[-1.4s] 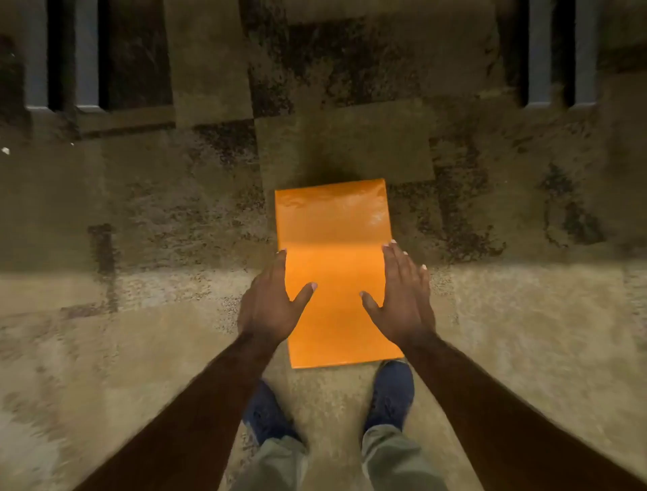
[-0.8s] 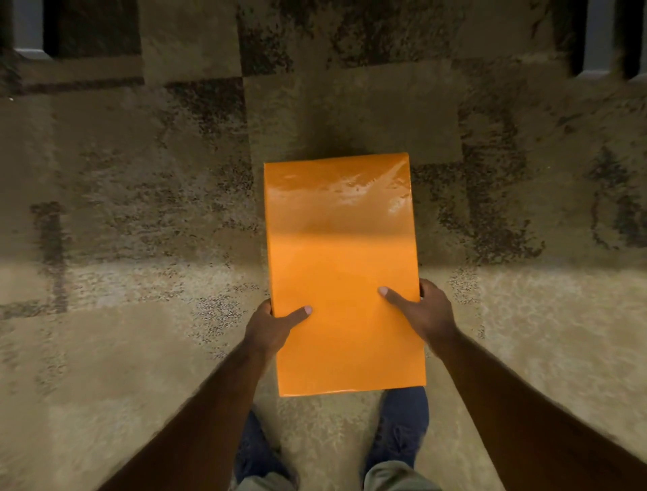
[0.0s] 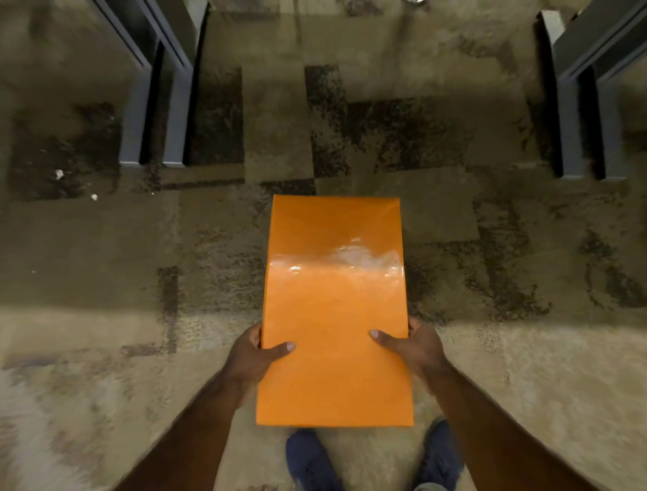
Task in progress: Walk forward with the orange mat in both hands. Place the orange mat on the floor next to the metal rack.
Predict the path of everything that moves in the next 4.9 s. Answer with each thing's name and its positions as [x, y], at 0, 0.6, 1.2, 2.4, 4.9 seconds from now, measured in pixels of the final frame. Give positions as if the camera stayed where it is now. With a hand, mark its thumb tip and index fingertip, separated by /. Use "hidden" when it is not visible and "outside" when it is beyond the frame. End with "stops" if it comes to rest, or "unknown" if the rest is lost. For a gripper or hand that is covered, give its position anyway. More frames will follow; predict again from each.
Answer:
glossy orange box (mat): [336, 307] [295, 227] [288, 204] [284, 199] [203, 101]
left hand: [300, 342]/[283, 323] [259, 258]/[253, 247] [262, 224]/[255, 218] [252, 223]/[221, 199] [186, 127]/[161, 101]
right hand: [369, 334]/[386, 324] [324, 241]/[342, 236] [314, 216]/[329, 213] [309, 212]/[344, 193] [217, 123]/[238, 84]

